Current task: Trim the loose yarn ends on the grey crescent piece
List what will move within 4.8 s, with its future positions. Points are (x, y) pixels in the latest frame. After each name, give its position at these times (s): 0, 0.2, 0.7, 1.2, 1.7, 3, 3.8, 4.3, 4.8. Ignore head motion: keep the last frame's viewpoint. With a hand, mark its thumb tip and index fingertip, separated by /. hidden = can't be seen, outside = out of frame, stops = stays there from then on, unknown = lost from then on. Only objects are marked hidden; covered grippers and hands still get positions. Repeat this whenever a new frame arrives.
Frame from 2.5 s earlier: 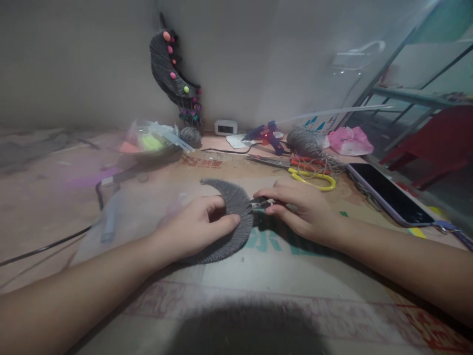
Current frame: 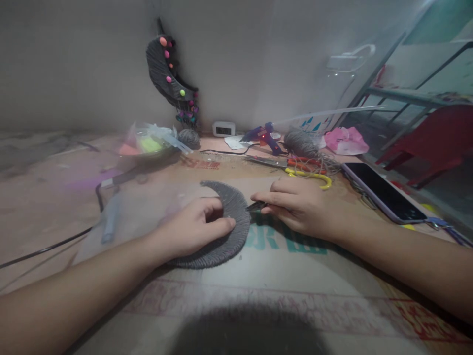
left hand: (236, 221)/(226, 232) (236, 221)/(227, 232) (235, 218)/(231, 229) (236, 220)/(234, 230) (237, 219)/(225, 231) (243, 229)/(219, 233) (237, 214)/(222, 233) stops
right hand: (264, 210)/(253, 201) (263, 210)/(253, 201) (265, 210)/(254, 197) (263, 212)/(252, 199) (262, 210)/(252, 199) (246, 215)/(253, 223) (252, 206)/(259, 217) stops

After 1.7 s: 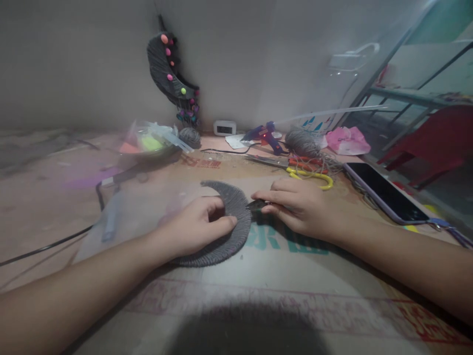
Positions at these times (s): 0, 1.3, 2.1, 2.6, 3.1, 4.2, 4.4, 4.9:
grey yarn-wrapped crescent: (240, 218) (237, 217) (245, 219) (245, 221) (245, 219) (249, 219) (255, 213) (248, 221)
small thread snips: (261, 204) (260, 210) (270, 203) (269, 204) (271, 204) (276, 195) (282, 189) (274, 202)
left hand: (238, 218)/(226, 230) (244, 228)/(220, 232) (238, 213)/(223, 232) (236, 215)/(224, 231) (237, 215)/(226, 231) (231, 206)/(233, 211) (222, 197)/(222, 211) (237, 211)/(228, 220)
right hand: (264, 209)/(253, 199) (247, 215)/(255, 223) (254, 205)/(260, 216) (251, 207)/(259, 218) (253, 206)/(261, 217) (254, 200)/(262, 212) (262, 192)/(269, 204) (255, 204)/(262, 217)

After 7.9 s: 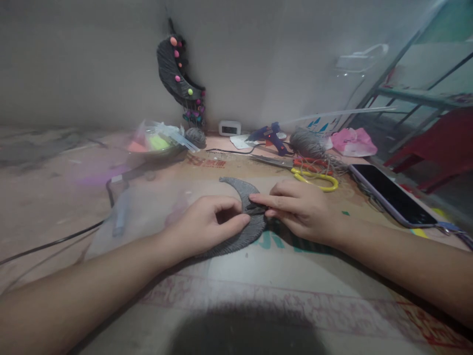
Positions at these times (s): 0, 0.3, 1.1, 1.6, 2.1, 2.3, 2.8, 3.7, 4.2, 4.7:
grey yarn-wrapped crescent: (254, 219) (254, 221) (255, 221) (254, 214) (252, 217) (249, 225) (249, 226) stops
small thread snips: (262, 209) (260, 211) (261, 210) (277, 201) (275, 204) (271, 210) (270, 213) (268, 215) (266, 216) (270, 213)
left hand: (246, 217)/(235, 229) (248, 219)/(239, 229) (249, 220)/(241, 229) (250, 215)/(242, 225) (248, 203)/(242, 216) (249, 211)/(238, 212) (244, 207)/(236, 216) (247, 210)/(225, 227) (245, 208)/(221, 227) (243, 214)/(231, 229)
right hand: (267, 212)/(250, 199) (265, 214)/(250, 202) (265, 213)/(250, 203) (258, 208)/(268, 213) (255, 210)/(271, 217) (255, 216)/(270, 223) (252, 223)/(271, 226) (254, 224)/(267, 227) (251, 226)/(266, 228) (255, 220)/(266, 225)

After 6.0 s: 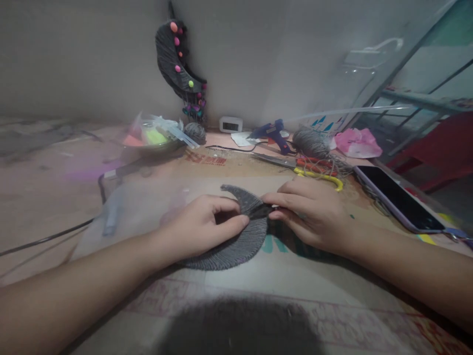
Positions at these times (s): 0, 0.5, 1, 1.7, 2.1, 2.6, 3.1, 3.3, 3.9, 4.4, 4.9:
left hand: (248, 217)/(235, 234) (251, 217)/(235, 233) (251, 221)/(235, 239) (251, 224)/(243, 239) (251, 224)/(237, 242) (250, 225)/(237, 243) (251, 225)/(237, 242) (252, 224)/(239, 241) (252, 224)/(238, 241) (252, 225)/(239, 241) (251, 222)/(240, 237)

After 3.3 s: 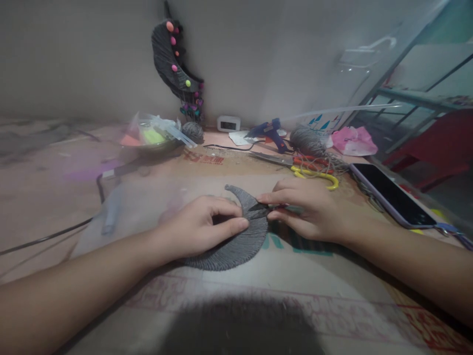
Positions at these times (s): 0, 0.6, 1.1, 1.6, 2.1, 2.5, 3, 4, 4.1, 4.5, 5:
grey yarn-wrapped crescent: (254, 228) (254, 228) (254, 228) (254, 226) (254, 227) (253, 228) (253, 226) (255, 214) (256, 214) (254, 216) (248, 224)
small thread snips: (265, 209) (263, 212) (263, 210) (263, 209) (261, 211) (262, 211) (268, 205) (281, 200) (281, 200) (278, 201) (273, 207)
left hand: (248, 221)/(236, 238) (248, 221)/(235, 238) (248, 222)/(236, 238) (248, 219)/(237, 234) (248, 220)/(237, 235) (248, 221)/(236, 236) (248, 216)/(231, 232) (238, 195)/(235, 203) (233, 192)/(230, 204) (241, 201)/(241, 201) (243, 206)/(233, 221)
right hand: (269, 217)/(259, 204) (269, 215)/(259, 204) (269, 214)/(259, 205) (269, 215)/(258, 202) (268, 215)/(257, 205) (267, 216)/(257, 207) (272, 211)/(262, 197) (262, 204)/(273, 212) (262, 205)/(272, 212) (259, 206)/(268, 214) (255, 214)/(265, 219)

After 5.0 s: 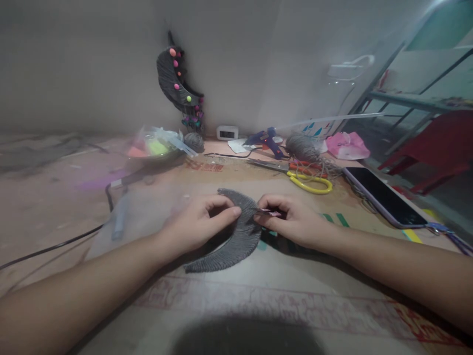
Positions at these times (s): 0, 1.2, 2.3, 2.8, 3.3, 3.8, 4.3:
grey yarn-wrapped crescent: (246, 227) (256, 182) (212, 158) (240, 164) (245, 173) (244, 173) (244, 177)
small thread snips: (268, 211) (292, 173) (248, 216) (269, 184) (259, 196) (257, 200) (257, 202)
left hand: (241, 210)/(232, 225) (244, 203)/(236, 213) (220, 177)/(217, 185) (234, 195)/(232, 204) (241, 211)/(238, 213) (242, 210)/(239, 217) (245, 212)/(240, 219)
right hand: (252, 218)/(261, 222) (276, 174)/(275, 184) (234, 229)/(256, 263) (272, 189)/(252, 187) (265, 203)/(252, 194) stops

